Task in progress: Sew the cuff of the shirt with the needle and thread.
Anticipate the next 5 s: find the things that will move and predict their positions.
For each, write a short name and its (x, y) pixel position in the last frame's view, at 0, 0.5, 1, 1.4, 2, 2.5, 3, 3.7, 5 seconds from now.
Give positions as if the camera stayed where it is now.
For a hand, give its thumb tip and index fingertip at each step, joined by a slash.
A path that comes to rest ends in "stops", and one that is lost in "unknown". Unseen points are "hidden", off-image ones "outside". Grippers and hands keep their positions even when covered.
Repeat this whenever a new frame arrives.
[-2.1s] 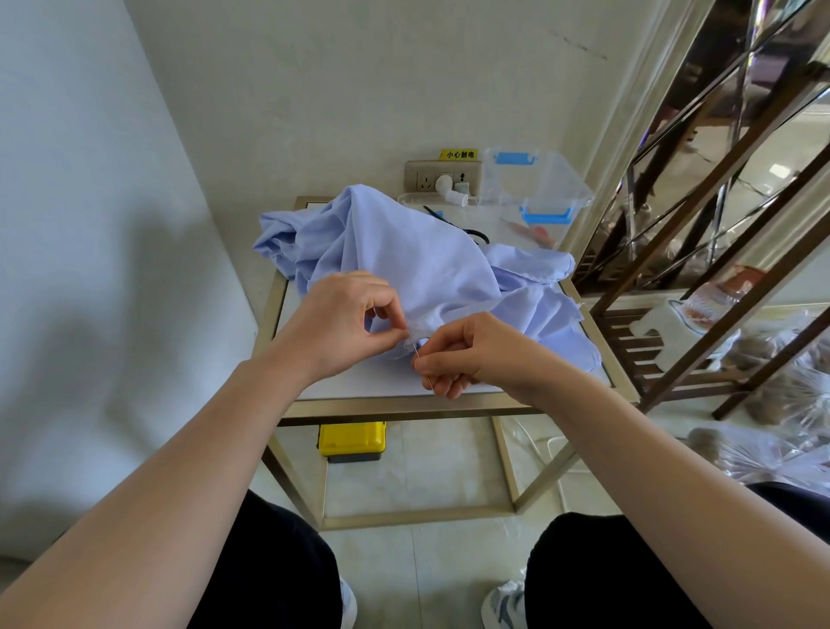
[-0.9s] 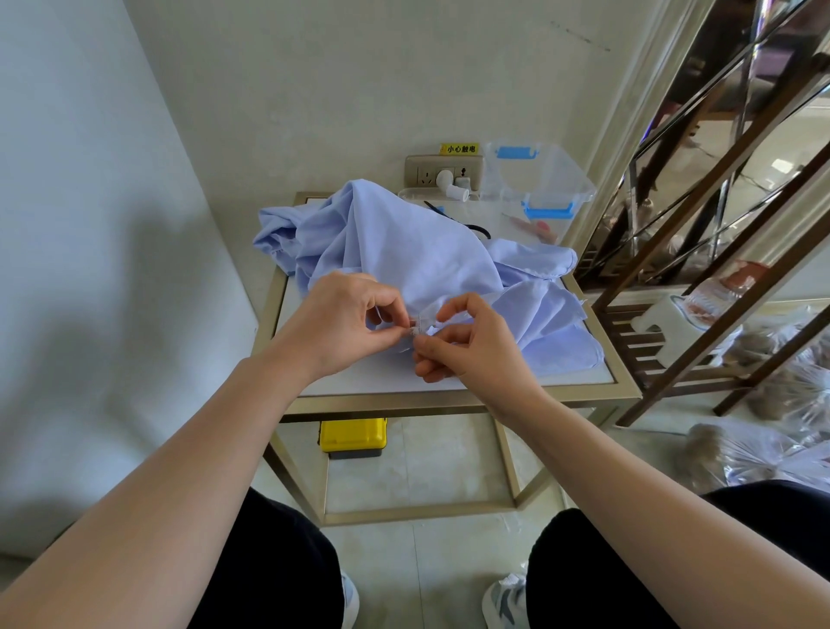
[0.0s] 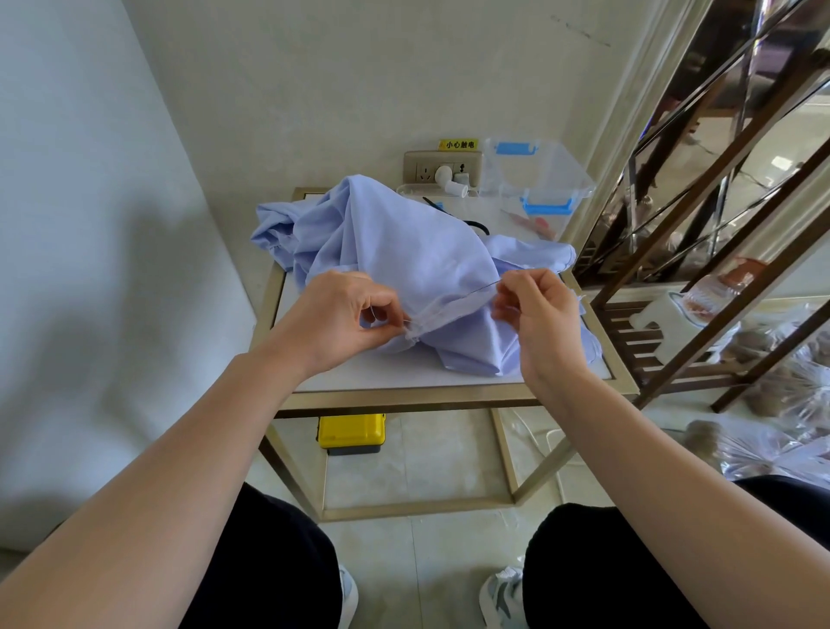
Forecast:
sewing needle with white thread: (495, 283) (483, 265) (440, 297) (425, 325) (419, 328) (423, 327) (421, 323) (428, 319) (422, 339)
left hand: (400, 333)/(401, 326) (398, 335)/(399, 327) (396, 335)/(389, 332) (396, 333)/(386, 331) (414, 322)/(395, 337) (413, 327)/(416, 327) (420, 328)/(416, 329) (429, 314)/(404, 298) (386, 312)/(388, 296)
right hand: (505, 281)/(507, 286) (486, 269)/(492, 278) (449, 299)/(449, 306) (429, 334)/(429, 324) (433, 331)/(435, 330) (440, 324)/(447, 327) (435, 327)/(439, 328) (435, 331)/(426, 315) (439, 338)/(432, 345)

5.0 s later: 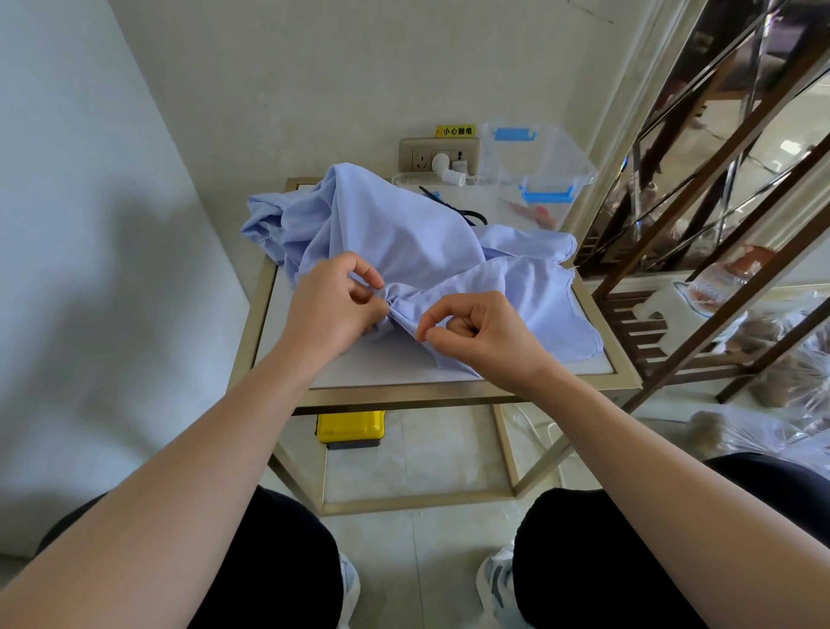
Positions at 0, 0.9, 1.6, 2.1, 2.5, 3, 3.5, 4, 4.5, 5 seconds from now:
sewing needle with white thread: (415, 335) (460, 282) (471, 282) (494, 373) (494, 373) (494, 373) (494, 373) (494, 373) (494, 373) (487, 336)
left hand: (378, 307)/(380, 290) (385, 295)/(379, 294) (383, 304)/(380, 307) (383, 292)/(379, 296) (382, 287)/(379, 290) (374, 289)/(369, 289) (378, 285)/(371, 285) (389, 282)/(395, 280) (398, 283)/(404, 279) (432, 271)/(432, 290)
right hand: (433, 333)/(425, 341) (459, 285)/(469, 295) (476, 282)/(474, 291) (500, 275)/(484, 266) (504, 281)/(498, 273) (522, 281)/(518, 285) (520, 282)/(517, 269) (419, 291)/(437, 288) (435, 280)/(440, 291) (445, 246)/(451, 256)

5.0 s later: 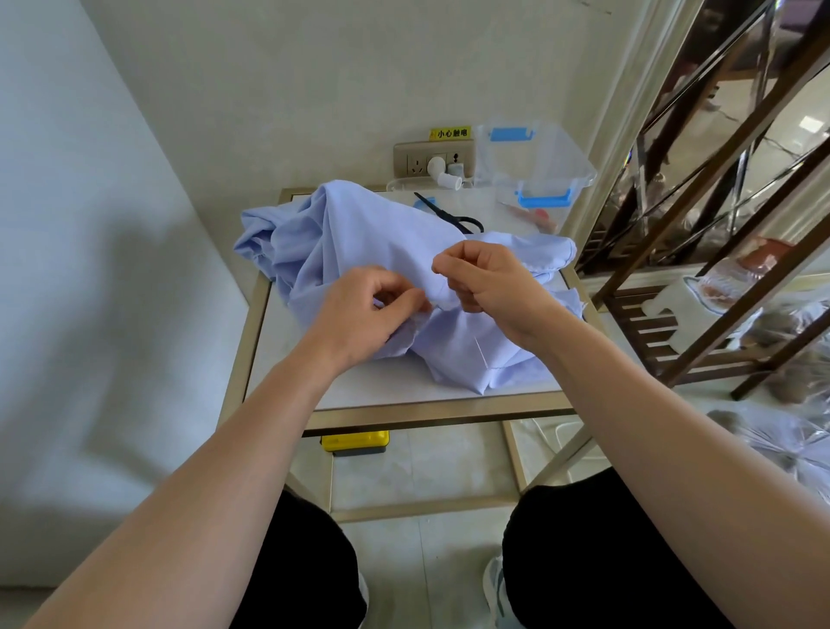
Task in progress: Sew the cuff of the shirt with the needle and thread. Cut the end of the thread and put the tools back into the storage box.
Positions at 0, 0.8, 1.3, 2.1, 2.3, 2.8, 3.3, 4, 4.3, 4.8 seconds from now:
black scissors: (449, 218) (448, 213) (443, 220) (425, 236) (434, 275) (437, 405) (440, 407) (426, 392) (424, 391) (480, 288)
left hand: (422, 289)/(423, 308) (415, 246)/(417, 257) (405, 247)/(408, 258) (369, 271)/(372, 280) (358, 285)/(363, 292) (343, 303)/(351, 311) (349, 303)/(353, 310) (347, 302)/(352, 309) (347, 303)/(351, 312) (365, 264)/(372, 269)
right hand: (435, 263)/(441, 274) (468, 218)/(458, 220) (457, 231)/(462, 239) (397, 230)/(426, 274) (414, 258)/(413, 329) (427, 394)/(454, 458) (421, 404)/(461, 459) (406, 386)/(440, 439) (405, 391)/(449, 440) (475, 302)/(479, 334)

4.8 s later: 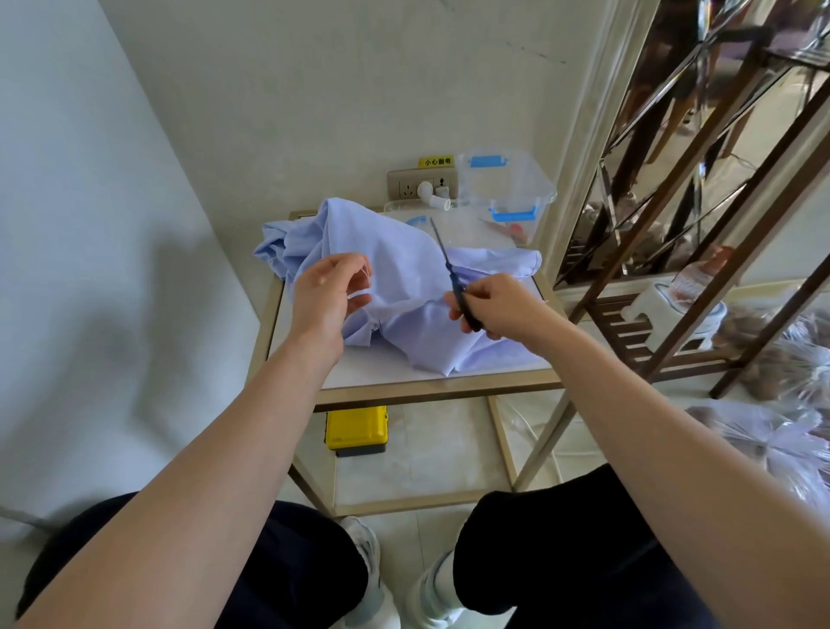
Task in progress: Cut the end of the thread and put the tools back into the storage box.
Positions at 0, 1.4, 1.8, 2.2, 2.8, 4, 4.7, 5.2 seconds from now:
sewing needle with white thread: hidden (418, 255) (480, 200) (483, 198) (463, 190) (440, 211) (438, 207) (441, 202)
black scissors: (455, 283) (445, 300) stops
left hand: (362, 264)/(368, 267) (381, 204)/(388, 208) (407, 209)/(413, 214) (445, 232)/(434, 247) (439, 210)/(441, 196) (415, 181)/(434, 190) (429, 205)/(441, 195) (430, 191)/(445, 197)
right hand: (451, 293)/(456, 320) (429, 253)/(424, 261) (478, 207)/(484, 209) (502, 198)/(492, 207) (474, 200)/(472, 209) (455, 214)/(447, 216) (451, 214)/(445, 217) (451, 210)/(454, 215)

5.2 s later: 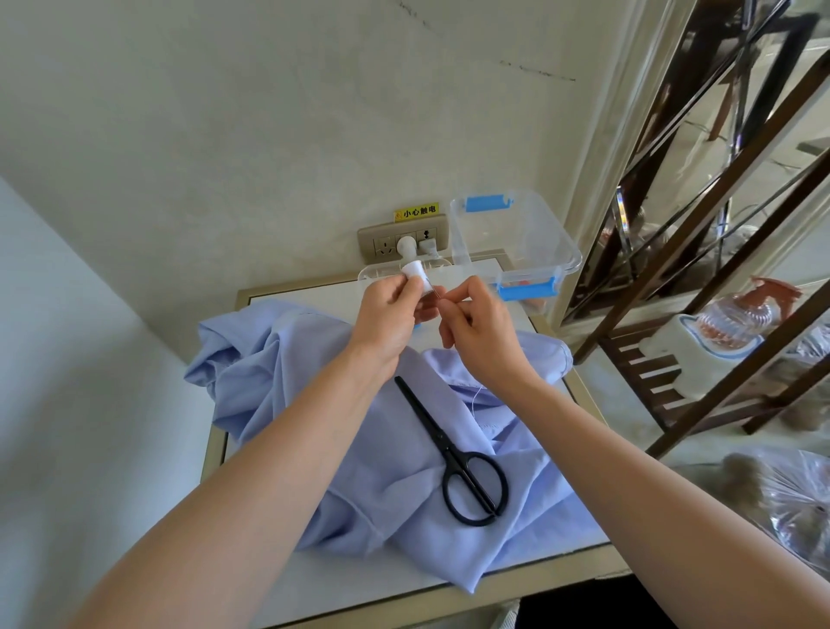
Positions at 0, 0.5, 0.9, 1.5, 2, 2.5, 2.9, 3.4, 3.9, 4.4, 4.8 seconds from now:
white thread spool: (416, 278) (418, 273) (422, 276) (430, 276) (433, 297) (430, 305) (448, 329) (457, 297) (537, 236) (515, 274) (494, 310)
left hand: (416, 281)/(438, 291) (416, 273)/(432, 277) (418, 276)/(436, 284) (433, 285)/(442, 272) (417, 280)/(437, 292) (424, 286)/(415, 297) (448, 308)/(453, 319) (450, 281)/(452, 289) (480, 270)/(487, 258) (453, 305)/(456, 296) (380, 337)/(385, 346)
right hand: (447, 303)/(452, 309) (452, 296)/(452, 303) (453, 297)/(453, 305) (436, 301)/(438, 307) (451, 332)/(450, 351) (448, 307)/(445, 324) (455, 307)/(454, 323) (457, 296)/(484, 300) (533, 242)/(544, 234) (480, 312)/(470, 312) (432, 443)/(447, 424)

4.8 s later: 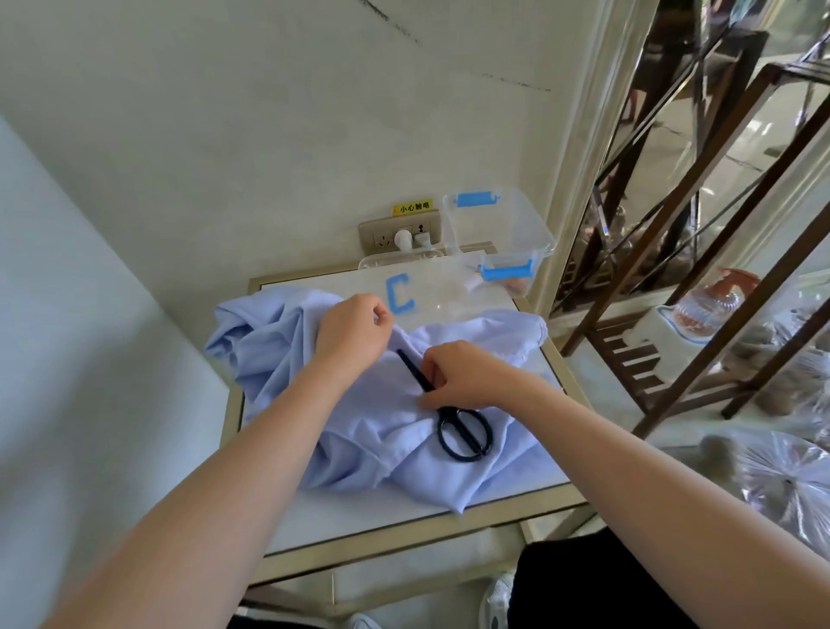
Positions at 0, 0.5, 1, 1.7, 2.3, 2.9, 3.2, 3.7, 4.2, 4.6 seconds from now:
black scissors: (444, 406) (469, 341) (500, 265) (493, 222) (474, 280) stops
clear storage box with blue latches: (494, 240) (494, 240) (494, 240) (494, 240) (494, 238) (486, 259) (469, 273) stops
clear lid with blue handle: (415, 291) (415, 291) (415, 291) (422, 277) (412, 229) (387, 181) (416, 198) (429, 204) (477, 216) (470, 252)
left hand: (380, 310)/(384, 320) (435, 275)/(445, 292) (452, 241)/(463, 246) (451, 325)/(442, 324) (420, 256)/(413, 260) (330, 181)/(334, 194) (365, 215)/(378, 217) (389, 231)/(395, 222) (470, 270)/(451, 282) (437, 274)/(418, 277)
right hand: (425, 401)/(438, 386) (450, 310)/(441, 316) (502, 244)/(479, 288) (491, 231)/(509, 224) (471, 265)/(481, 245) (473, 291)/(461, 280) (468, 277)/(457, 287) (483, 262)/(473, 253) (513, 238)/(518, 235) (506, 253)/(515, 252)

